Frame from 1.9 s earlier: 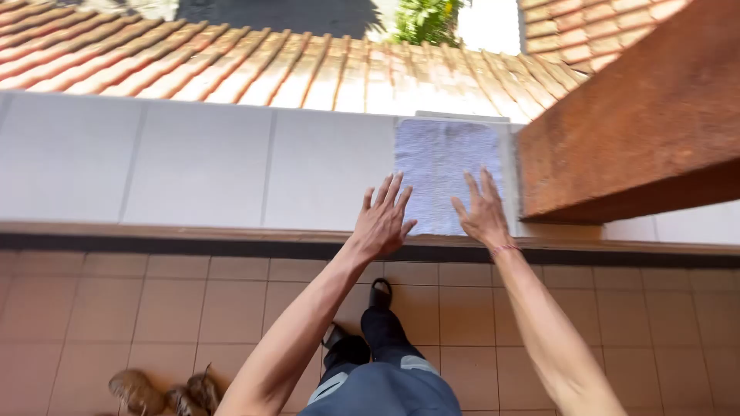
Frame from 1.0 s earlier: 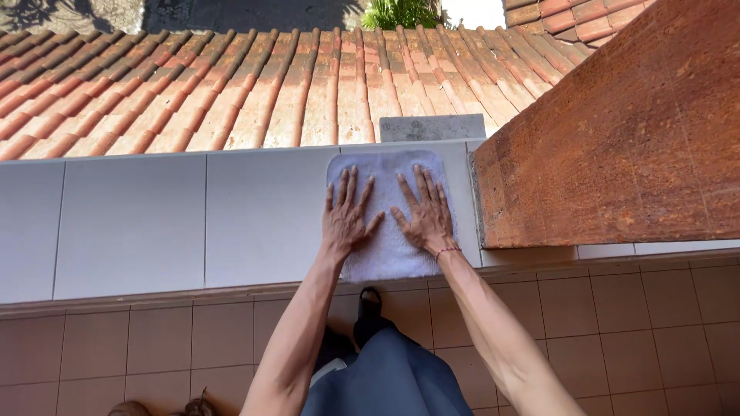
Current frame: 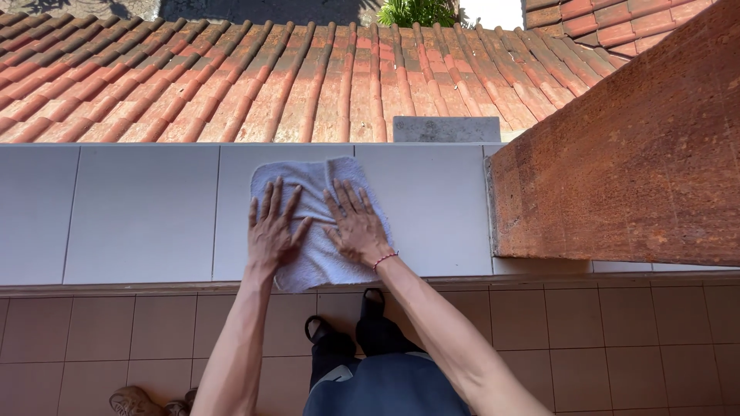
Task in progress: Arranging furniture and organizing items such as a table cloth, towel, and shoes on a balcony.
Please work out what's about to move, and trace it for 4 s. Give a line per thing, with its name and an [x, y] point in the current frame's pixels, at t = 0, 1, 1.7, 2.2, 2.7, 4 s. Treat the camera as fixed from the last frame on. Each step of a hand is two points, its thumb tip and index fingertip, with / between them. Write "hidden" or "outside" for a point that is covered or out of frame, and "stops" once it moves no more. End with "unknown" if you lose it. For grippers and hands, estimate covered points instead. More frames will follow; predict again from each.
small white towel: [318, 222] [375, 244] [341, 265] [298, 301] [126, 361] outside
left hand: [310, 218]/[297, 186] [324, 251]/[327, 245] [270, 282]/[274, 278] [227, 342]/[212, 313] outside outside
right hand: [326, 225]/[331, 188] [422, 251]/[424, 246] [403, 242]/[400, 241] [369, 262]/[364, 254] [187, 291]/[166, 288] outside

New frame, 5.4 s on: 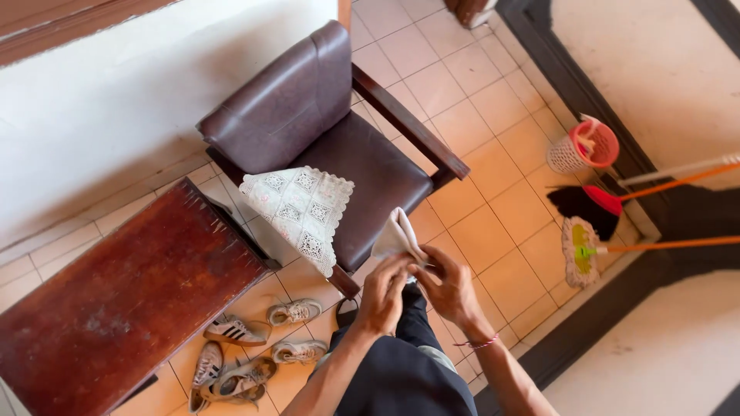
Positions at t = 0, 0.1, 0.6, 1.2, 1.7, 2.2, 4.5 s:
small white towel: [399, 239] [403, 239] [402, 218] [382, 180] stops
cream lace tablecloth: [303, 208] [303, 208] [303, 208] [303, 208] [303, 216] [317, 207] [333, 214]
left hand: [405, 263]/[412, 261] [392, 258]/[405, 248] [388, 200]/[390, 203] [362, 202]/[351, 200] [328, 235]/[324, 235] [320, 245]/[312, 236] [280, 414]/[268, 415]
right hand: [414, 264]/[419, 247] [420, 246]/[422, 233] [407, 191]/[408, 193] [391, 167]/[390, 154] [370, 220]/[367, 217] [332, 163]/[323, 181] [303, 267]/[305, 238]

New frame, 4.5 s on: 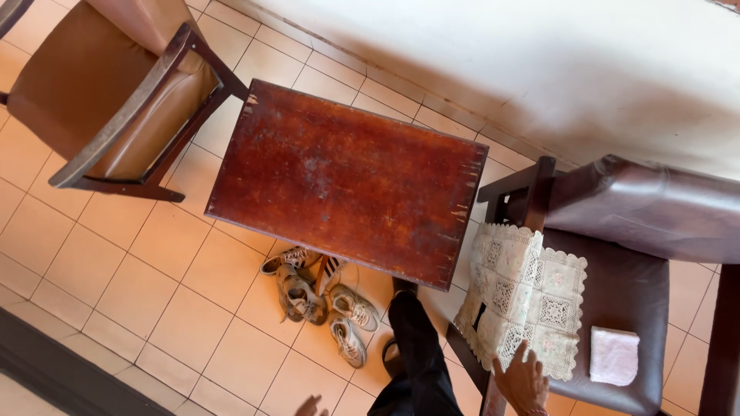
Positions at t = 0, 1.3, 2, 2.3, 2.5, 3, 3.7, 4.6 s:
red-brown wooden table: [349, 183] [351, 179] [355, 171] [356, 159] [354, 162] [357, 166] [356, 171] [357, 172]
left hand: [326, 408]/[316, 393] [252, 132]/[233, 127] [257, 119]/[243, 120] [253, 104]/[237, 106] [252, 106]/[236, 108] [256, 106]/[239, 110] stops
right hand: [495, 358]/[526, 339] [460, 200]/[466, 207] [467, 199]/[479, 203] [474, 168]/[482, 173] [470, 171]/[480, 177] [471, 169]/[483, 176] stops

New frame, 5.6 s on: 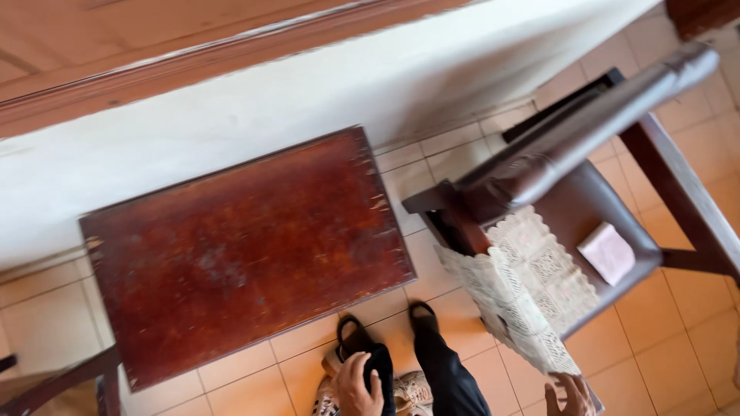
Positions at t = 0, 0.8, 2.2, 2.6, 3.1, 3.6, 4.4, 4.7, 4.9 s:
small white towel: [607, 253] [617, 243] [616, 232] [616, 232] [616, 232] [616, 232] [616, 232] [616, 232] hidden
cream lace tablecloth: [523, 289] [523, 289] [523, 289] [523, 289] [571, 283] [688, 322] outside outside outside
left hand: [373, 370]/[366, 354] [531, 282]/[511, 252] [485, 360]/[470, 351] [510, 347]/[495, 341] [500, 351]/[485, 344] [530, 335]/[514, 326] [323, 347]/[332, 327] [309, 307]/[327, 304] [283, 295]/[300, 289]
right hand: [547, 383]/[552, 373] [597, 265]/[613, 239] [562, 270]/[583, 253] [561, 291]/[575, 270] [629, 279]/[628, 278] outside outside unknown

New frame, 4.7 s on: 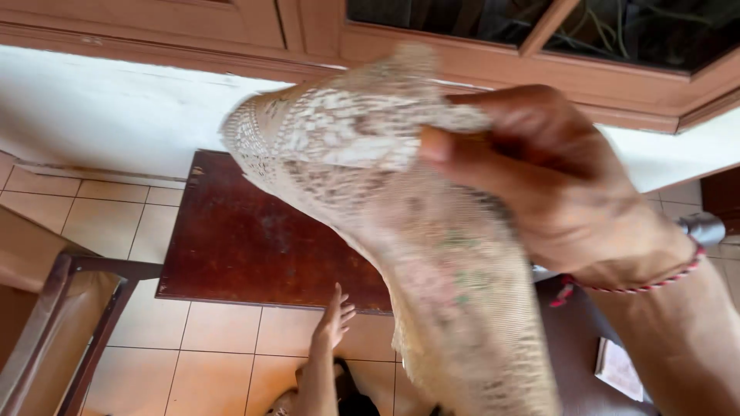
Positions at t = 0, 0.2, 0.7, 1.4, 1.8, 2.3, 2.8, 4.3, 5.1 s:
cream lace tablecloth: [422, 231] [381, 188] [402, 193] [309, 201] [310, 233] [311, 230] [309, 234] [305, 230] [303, 223]
left hand: [338, 287]/[347, 299] [326, 264]/[333, 273] [231, 253]/[253, 245] [144, 158]/[151, 167] [179, 232]/[174, 234] [183, 222]/[175, 217] [178, 250]/[168, 246] [173, 267]/[164, 263] [226, 255]/[215, 233]
right hand: [466, 156]/[445, 141] [447, 94]/[436, 123] [490, 83]/[465, 110] [450, 198]/[448, 192] [420, 248]/[421, 248] [416, 243]/[423, 245] [421, 264]/[426, 268] [415, 270]/[424, 264] [384, 256]/[395, 233]

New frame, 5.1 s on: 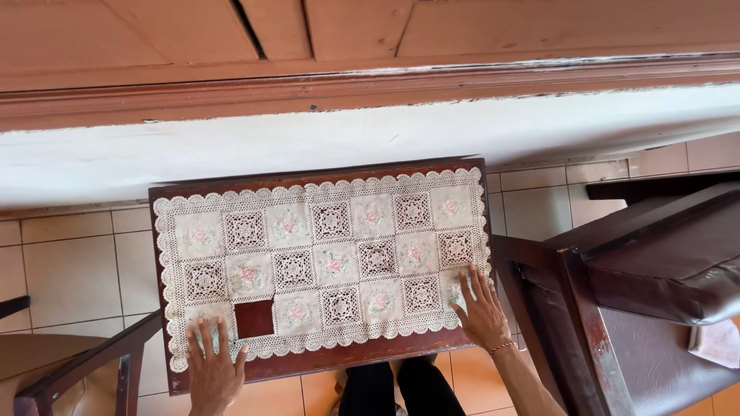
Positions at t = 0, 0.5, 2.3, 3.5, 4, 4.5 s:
cream lace tablecloth: [330, 263] [322, 247] stops
left hand: [245, 346]/[221, 316] [250, 343]/[224, 316] outside unknown
right hand: [453, 303]/[462, 270] [456, 300]/[463, 267] outside/[578, 402] outside outside outside

